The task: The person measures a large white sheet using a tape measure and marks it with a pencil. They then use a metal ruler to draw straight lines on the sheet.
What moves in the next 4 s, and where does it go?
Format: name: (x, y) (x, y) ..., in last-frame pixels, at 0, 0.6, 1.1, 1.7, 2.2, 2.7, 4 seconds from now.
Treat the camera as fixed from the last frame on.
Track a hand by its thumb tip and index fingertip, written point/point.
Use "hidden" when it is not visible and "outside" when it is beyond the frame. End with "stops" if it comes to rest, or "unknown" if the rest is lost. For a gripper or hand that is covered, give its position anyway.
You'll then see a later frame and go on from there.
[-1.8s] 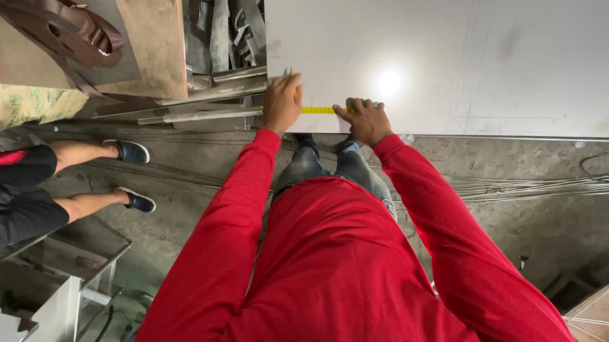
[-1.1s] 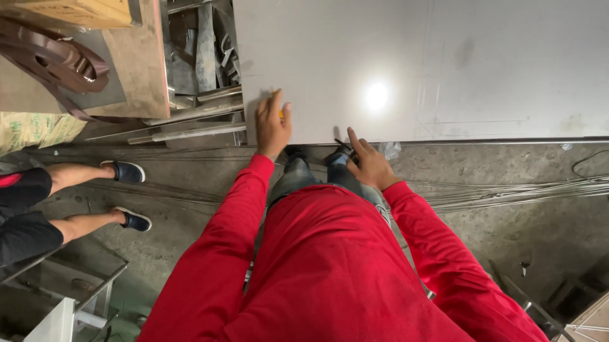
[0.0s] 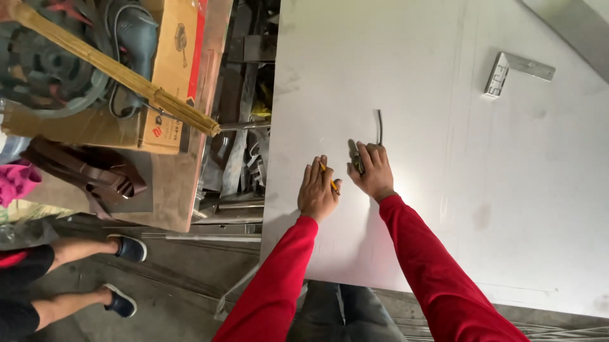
yellow and black tape measure: (358, 161) (355, 127) (355, 131) (347, 137) (346, 134) (346, 133) (301, 238)
orange pencil: (329, 178) (335, 158) (336, 159) (329, 179) (330, 185) (326, 234) (296, 273)
left hand: (342, 182)/(331, 173) (346, 159)/(337, 147) (349, 160)/(337, 149) (340, 189)/(331, 175) (340, 193)/(331, 180) (338, 240)/(326, 228) (299, 265)/(291, 265)
right hand: (348, 164)/(356, 141) (343, 131)/(354, 114) (347, 137)/(354, 121) (338, 146)/(343, 125) (337, 143)/(341, 123) (338, 143)/(343, 122) (302, 250)/(288, 246)

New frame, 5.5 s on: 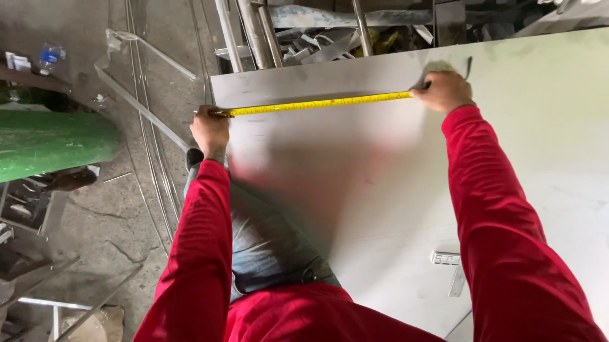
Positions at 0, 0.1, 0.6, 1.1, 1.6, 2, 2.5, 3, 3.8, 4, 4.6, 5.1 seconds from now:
yellow and black tape measure: (427, 87) (436, 87) (445, 81) (451, 77) (453, 74) (453, 78) (447, 79) (447, 80) (506, 72) (508, 71) (523, 69) (537, 70)
orange pencil: (215, 113) (215, 113) (281, 122) (346, 148) (341, 164) (340, 167) (347, 141) (387, 103) (387, 103) (384, 104) (385, 102) (230, 123)
left hand: (221, 115)/(218, 110) (217, 114)/(217, 110) (285, 122)/(281, 103) (350, 165)/(350, 137) (342, 188)/(347, 151) (337, 179)/(341, 151) (360, 160)/(354, 132) (394, 136)/(392, 95) (392, 136)/(392, 93) (391, 137)/(389, 94) (391, 137)/(393, 88) (260, 123)/(218, 108)
right hand: (410, 91)/(420, 88) (419, 90)/(433, 86) (428, 84)/(443, 83) (435, 83)/(449, 82) (435, 83)/(453, 84) (435, 87)/(449, 83) (433, 86)/(446, 77) (431, 84)/(448, 78) (485, 81)/(504, 82) (488, 79)/(506, 78) (502, 78)/(530, 78) (499, 77)/(521, 77)

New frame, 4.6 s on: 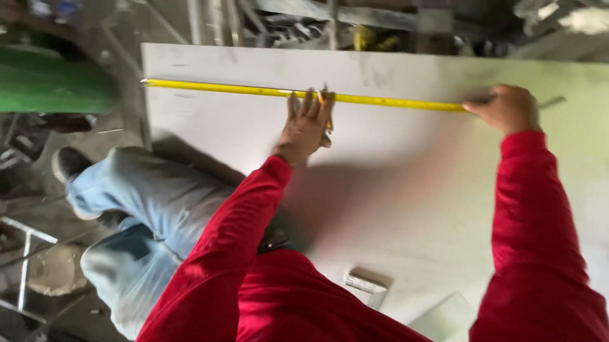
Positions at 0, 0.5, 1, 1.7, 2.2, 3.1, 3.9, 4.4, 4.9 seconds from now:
yellow and black tape measure: (487, 100) (481, 102) (478, 101) (479, 98) (483, 97) (524, 95) (553, 95) (547, 101) (556, 107)
orange pencil: (324, 106) (149, 95) (153, 98) (154, 95) (156, 92) (149, 82) (149, 77) (146, 83) (299, 101)
left hand: (329, 145)/(330, 93) (182, 102)/(141, 77) (182, 110)/(152, 81) (185, 108)/(155, 81) (190, 104)/(151, 77) (199, 101)/(150, 73) (204, 100)/(153, 73) (198, 102)/(148, 75) (318, 126)/(301, 86)
right hand: (463, 106)/(494, 112) (463, 105)/(490, 110) (467, 108)/(491, 111) (464, 106)/(490, 104) (465, 105)/(487, 111) (499, 106)/(524, 108) (518, 111)/(551, 112) stops

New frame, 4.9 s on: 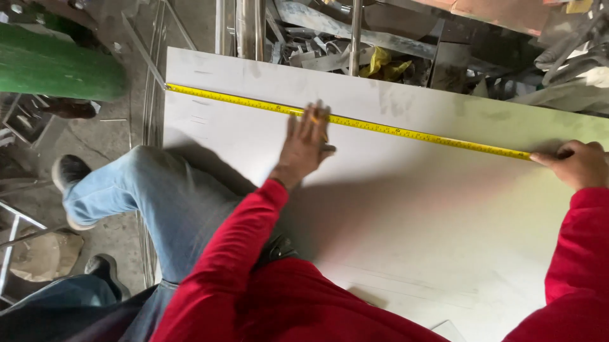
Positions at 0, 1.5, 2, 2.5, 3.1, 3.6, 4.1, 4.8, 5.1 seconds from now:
yellow and black tape measure: (563, 154) (560, 173) (559, 173) (537, 144) (539, 147) (541, 143) (540, 147) stops
orange pencil: (318, 122) (330, 127) (329, 125) (329, 126) (335, 120) (416, 129) (476, 119) (509, 115) (494, 103)
left hand: (334, 147)/(322, 107) (348, 151)/(334, 110) (350, 153)/(334, 111) (355, 147)/(334, 111) (360, 139)/(339, 106) (423, 134)/(418, 127) (486, 124)/(481, 129) (513, 124)/(508, 131) (494, 113)/(494, 118)
right hand: (530, 154)/(557, 158) (550, 160)/(561, 162) (556, 157)/(562, 164) (514, 144)/(544, 146) (513, 144)/(538, 151) (514, 143)/(540, 147) (518, 145)/(536, 153) stops

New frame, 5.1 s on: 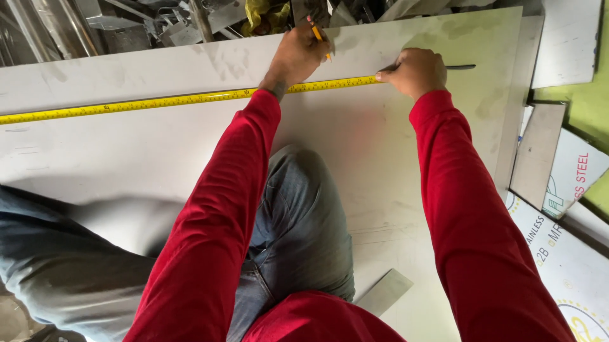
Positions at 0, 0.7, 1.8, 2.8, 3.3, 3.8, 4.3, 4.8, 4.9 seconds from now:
yellow and black tape measure: (393, 68) (392, 67) (413, 68) (413, 67) (412, 66) (412, 65) (410, 66) (416, 64) (419, 59)
orange pencil: (319, 37) (341, 53) (361, 47) (380, 44) (380, 46) (383, 45) (350, 27) (208, 89) (191, 87)
left hand: (323, 48)/(326, 54) (343, 63)/(346, 73) (363, 59)/(364, 68) (381, 61)/(383, 72) (383, 63)/(383, 72) (384, 65)/(381, 71) (370, 14)/outside (227, 109)/(216, 83) (215, 111)/(201, 82)
right hand: (375, 76)/(396, 78) (376, 77)/(395, 76) (395, 74)/(418, 75) (394, 77)/(422, 75) (394, 77)/(422, 75) (394, 77)/(421, 74) (393, 76)/(421, 72) (393, 75)/(429, 74) (395, 72)/(431, 74)

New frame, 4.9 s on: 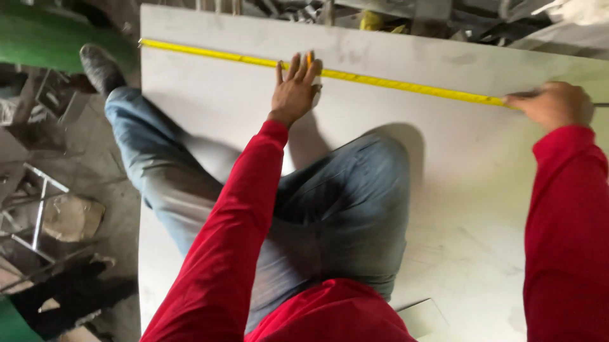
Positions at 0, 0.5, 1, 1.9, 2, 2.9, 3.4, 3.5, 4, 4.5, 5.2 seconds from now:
yellow and black tape measure: (530, 95) (514, 156) (504, 178) (483, 190) (484, 189) (481, 190) (481, 191) (481, 191) (480, 190) (480, 186) (459, 219)
orange pencil: (310, 63) (304, 118) (269, 137) hidden hidden (445, 174) (450, 178) (451, 179) (450, 178) (443, 147) (384, 196)
left hand: (320, 89)/(320, 61) (308, 134)/(310, 116) (273, 155)/(279, 133) unknown
right hand: (500, 100)/(537, 113) (487, 153)/(511, 162) (478, 173)/(503, 179) (461, 189)/(485, 190) (463, 188)/(485, 190) (458, 191)/(485, 190) (466, 191)/(491, 202) (467, 191)/(492, 202) (466, 191)/(490, 202) (465, 191)/(489, 200) (430, 213)/(442, 204)

